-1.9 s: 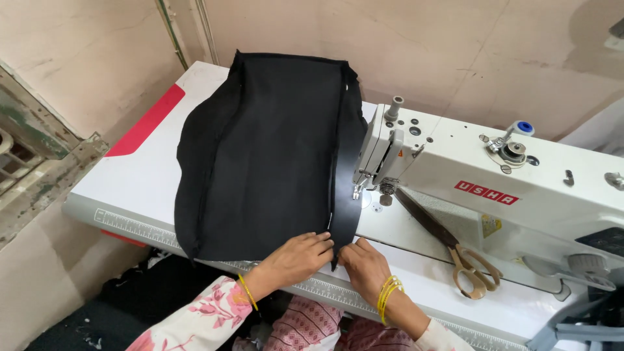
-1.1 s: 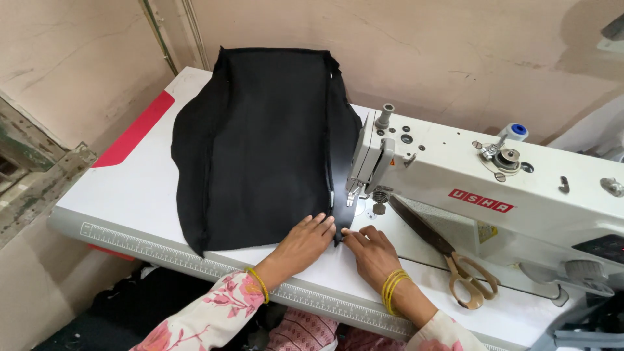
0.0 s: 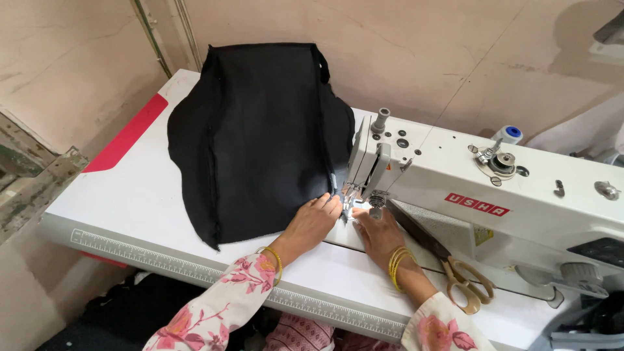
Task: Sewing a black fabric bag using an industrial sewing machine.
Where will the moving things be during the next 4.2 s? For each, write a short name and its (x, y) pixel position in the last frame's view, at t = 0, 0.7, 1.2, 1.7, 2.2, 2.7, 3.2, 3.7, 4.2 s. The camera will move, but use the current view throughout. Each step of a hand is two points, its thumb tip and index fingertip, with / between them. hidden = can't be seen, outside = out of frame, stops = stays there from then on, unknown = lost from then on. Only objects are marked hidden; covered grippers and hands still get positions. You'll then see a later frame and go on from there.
black fabric bag: (261, 144) (235, 163) (207, 197) (212, 202) (186, 236) (190, 237) (189, 235) (195, 242) (206, 251)
left hand: (326, 218)/(337, 201) (218, 232)/(213, 219) (224, 257)/(224, 250) (204, 224)/(204, 220) (215, 293)/(219, 291) (202, 258)/(205, 251) (227, 296)/(225, 297) (239, 327)/(246, 323) (259, 347)/(272, 336)
right hand: (358, 226)/(354, 215) (369, 231)/(367, 221) (372, 285)/(370, 273) (293, 288)/(295, 278) (314, 301)/(315, 295) (335, 245)/(346, 226) (336, 253)/(344, 226) (330, 339)/(324, 334) (300, 346)/(291, 340)

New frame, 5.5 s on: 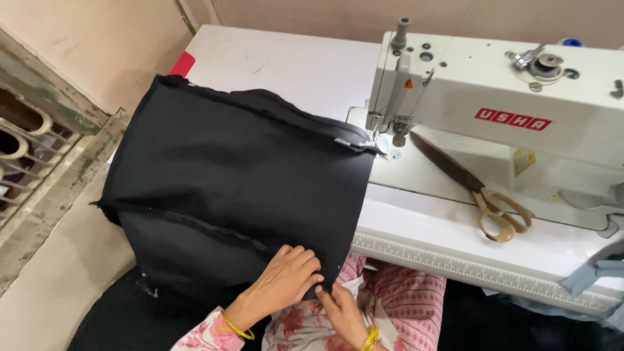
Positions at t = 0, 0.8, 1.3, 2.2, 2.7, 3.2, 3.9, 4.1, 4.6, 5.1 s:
black fabric bag: (237, 193) (218, 180) (206, 157) (215, 162) (229, 187) (236, 181) (238, 164) (236, 166) (236, 165) (237, 152)
left hand: (320, 279)/(315, 273) (260, 246)/(274, 233) (245, 99)/(231, 110) (264, 207)/(275, 195) (325, 287)/(329, 278) (340, 275)/(344, 265) (341, 252)/(354, 232) (337, 244)/(353, 226) (337, 253)/(349, 237) (331, 251)/(343, 237)
right hand: (318, 287)/(320, 295) (299, 297)/(296, 312) (366, 194)/(362, 188) (383, 165)/(382, 163) (382, 195)/(367, 185) (386, 178)/(375, 170) (393, 164)/(385, 152) (391, 179)/(386, 167) (373, 212)/(363, 207) (372, 213)/(361, 208)

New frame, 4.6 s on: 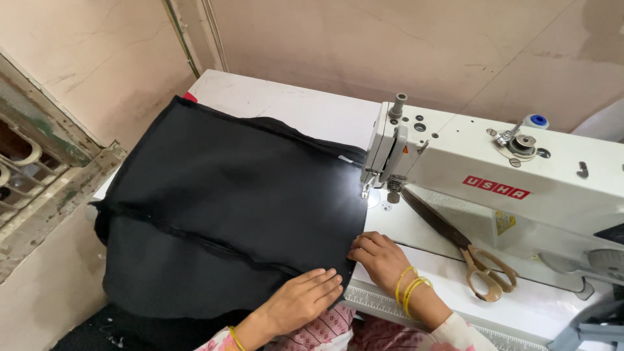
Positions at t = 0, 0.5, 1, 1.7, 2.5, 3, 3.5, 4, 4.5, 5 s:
black fabric bag: (232, 210) (235, 197) (237, 187) (246, 162) (251, 155) (251, 156) (250, 155) (254, 148) (254, 146) (255, 138)
left hand: (325, 301)/(338, 284) (320, 298)/(332, 284) (330, 272)/(345, 258) (341, 228)/(354, 217) (350, 219)/(357, 187) (339, 215)/(356, 198) (339, 220)/(352, 203) (334, 218)/(354, 199) (336, 212)/(353, 196) (337, 199)/(356, 185)
right hand: (361, 259)/(351, 255) (360, 261)/(350, 255) (372, 243)/(357, 232) (381, 204)/(374, 198) (360, 210)/(361, 203) (363, 208)/(366, 207) (366, 209)/(368, 209) (363, 210)/(362, 205) (362, 218)/(359, 203) (358, 211)/(366, 193)

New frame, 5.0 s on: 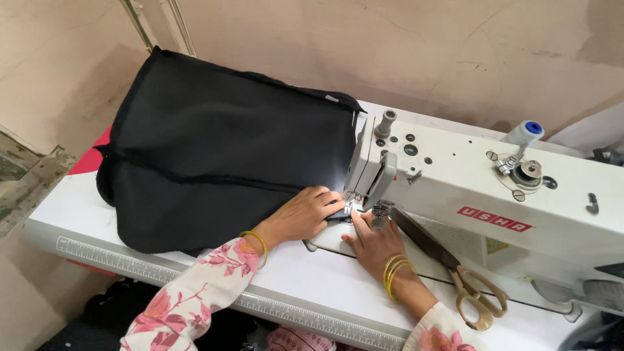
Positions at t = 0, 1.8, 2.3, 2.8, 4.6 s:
black fabric bag: (224, 151) (196, 233) (199, 268) (181, 270) (223, 332)
left hand: (322, 221)/(343, 205) (249, 263)/(244, 245) (261, 286)/(259, 264) (254, 295)/(248, 289) outside

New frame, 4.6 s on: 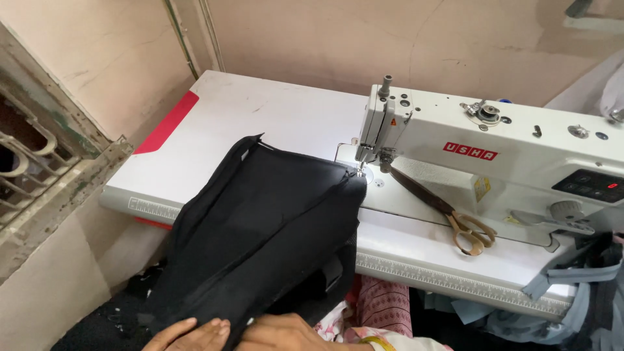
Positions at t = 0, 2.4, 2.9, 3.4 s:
black fabric bag: (261, 252) (239, 238) (248, 238) (260, 243)
right hand: outside/(252, 348) (252, 336)/(244, 336) (218, 305)/(219, 310) (338, 250)/(324, 234)

